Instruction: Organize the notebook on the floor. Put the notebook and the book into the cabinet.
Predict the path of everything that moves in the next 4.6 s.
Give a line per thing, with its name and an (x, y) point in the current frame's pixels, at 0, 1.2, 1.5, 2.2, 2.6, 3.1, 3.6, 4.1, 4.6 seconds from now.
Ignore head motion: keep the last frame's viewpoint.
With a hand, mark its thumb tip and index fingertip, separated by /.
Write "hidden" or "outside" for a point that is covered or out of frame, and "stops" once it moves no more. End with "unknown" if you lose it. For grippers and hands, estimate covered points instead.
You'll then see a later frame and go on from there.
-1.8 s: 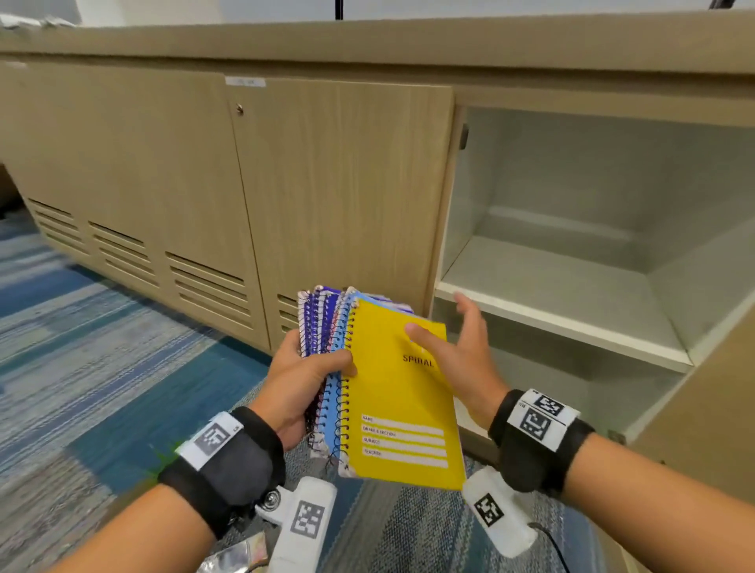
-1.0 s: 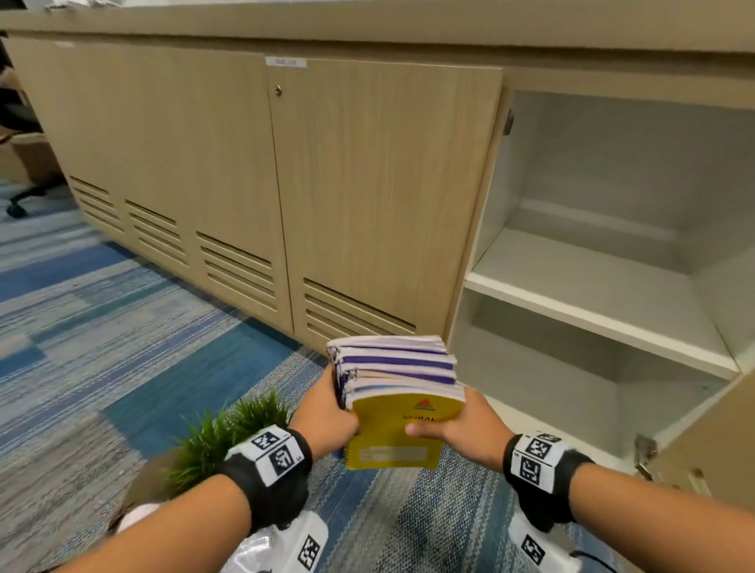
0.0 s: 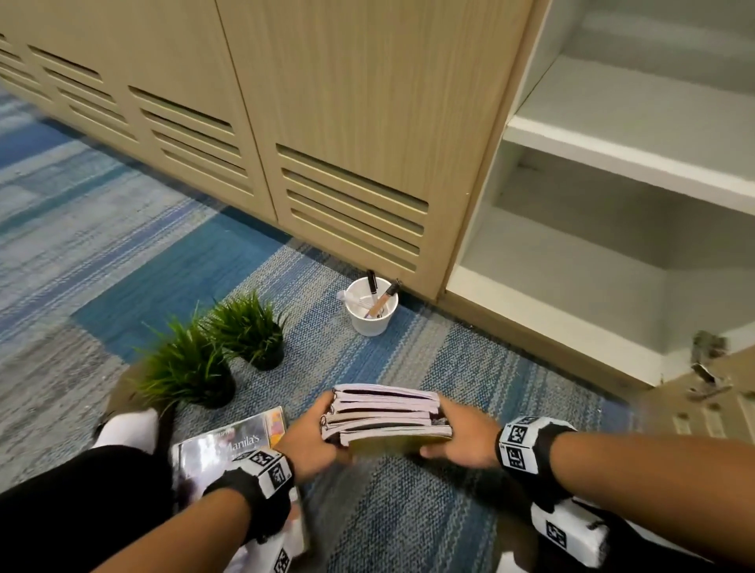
stack of spiral notebooks with yellow cover: (387, 423) (383, 419) (380, 416) (385, 411) (384, 429) (397, 379) (480, 334) (538, 302) (537, 239)
left hand: (348, 466)/(349, 400) (358, 490)/(361, 399) (348, 483)/(335, 382) (345, 442)/(349, 397) (368, 440)/(356, 407) (380, 418)/(374, 376) (445, 348)/(454, 338) (522, 310)/(499, 311) (508, 247)/(498, 242)
right hand: (420, 454)/(414, 403) (397, 458)/(399, 395) (404, 456)/(402, 390) (398, 444)/(401, 391) (408, 448)/(417, 421) (412, 387)/(405, 368) (487, 331)/(482, 334) (552, 328)/(537, 318) (545, 254)/(545, 256)

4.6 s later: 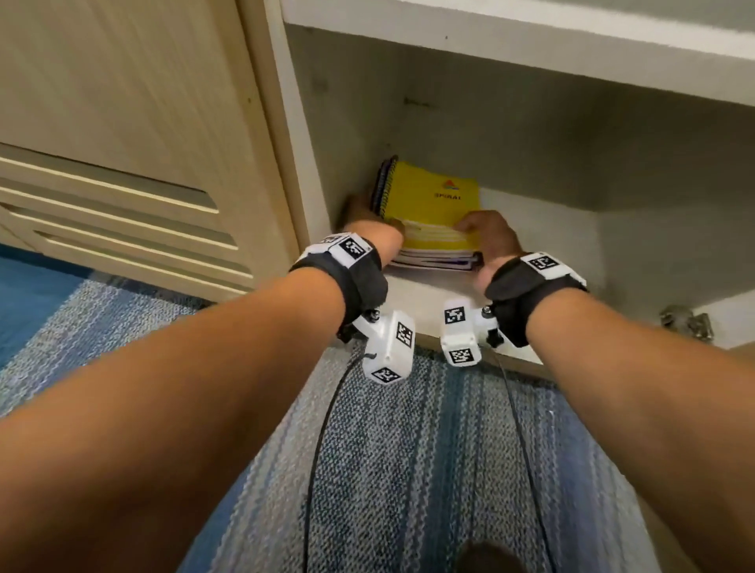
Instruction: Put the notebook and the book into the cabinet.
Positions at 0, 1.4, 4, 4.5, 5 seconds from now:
dark restaurant guide book: hidden outside (552, 238) (543, 225) (543, 234)
left hand: (399, 227)/(385, 220) outside (551, 235)/(534, 222) (541, 271)/(529, 236) (412, 389)/(414, 385)
right hand: (450, 230)/(452, 229) (158, 554)/(178, 536) (551, 252)/(558, 250) (537, 240)/(569, 236) (467, 262)/(488, 264)

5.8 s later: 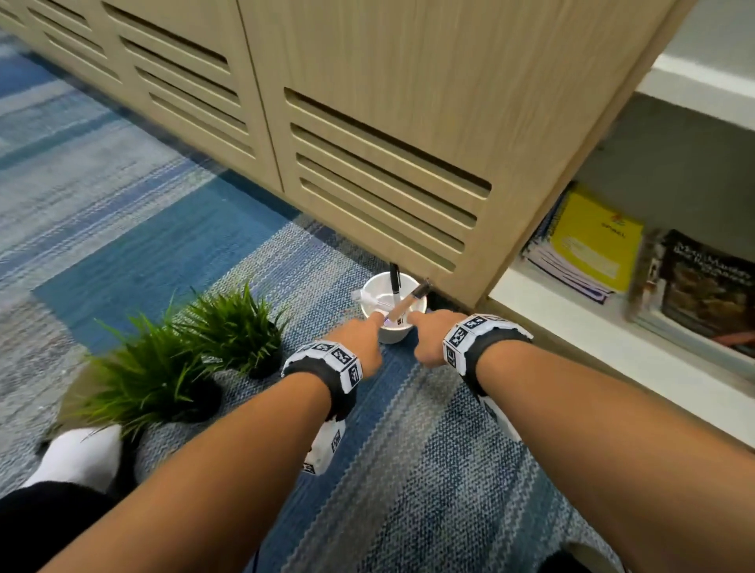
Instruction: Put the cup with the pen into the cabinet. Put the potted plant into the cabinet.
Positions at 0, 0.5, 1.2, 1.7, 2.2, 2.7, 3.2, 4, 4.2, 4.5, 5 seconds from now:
white cup with pens: (393, 307) (458, 356) outside outside outside hidden hidden hidden hidden outside outside
small potted grass plant: (153, 378) (153, 378) (153, 378) (153, 378) (153, 378) (153, 378) (153, 378) (158, 347) (204, 236) hidden outside
small potted grass plant: (238, 334) (238, 334) (238, 334) (238, 334) (238, 334) (238, 334) (238, 334) (275, 315) (335, 199) hidden outside
left hand: (378, 350)/(380, 323) (481, 369)/(439, 341) outside outside outside (384, 373)/(389, 344) (191, 454)/(187, 406) (211, 402)/(205, 397) (281, 331)/(273, 323) unknown
right hand: (419, 348)/(411, 322) (504, 360)/(511, 353) unknown

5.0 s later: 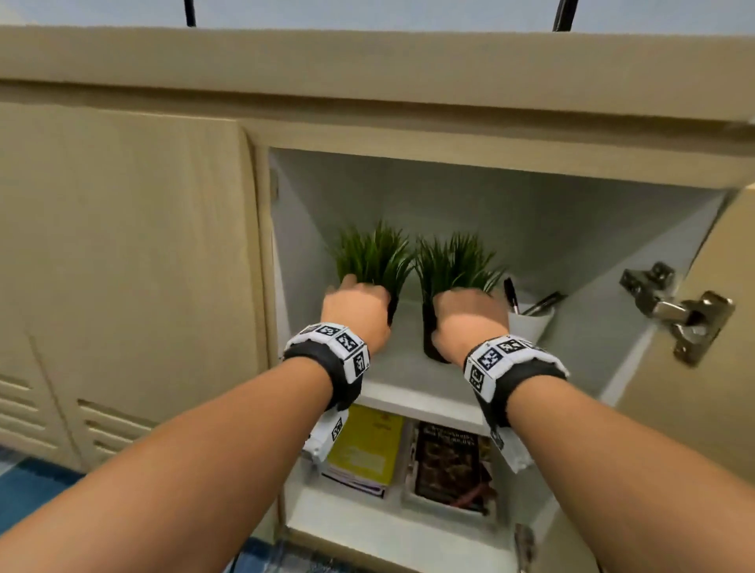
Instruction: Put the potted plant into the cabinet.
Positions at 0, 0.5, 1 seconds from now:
small potted grass plant: (374, 272) (385, 263) (384, 249)
small potted grass plant: (454, 287) (451, 276) (456, 259)
left hand: (380, 318)/(382, 307) (390, 309)/(393, 291) (388, 303)/(393, 303)
right hand: (442, 328)/(439, 320) (438, 313)/(437, 299) (422, 298)/(422, 298)

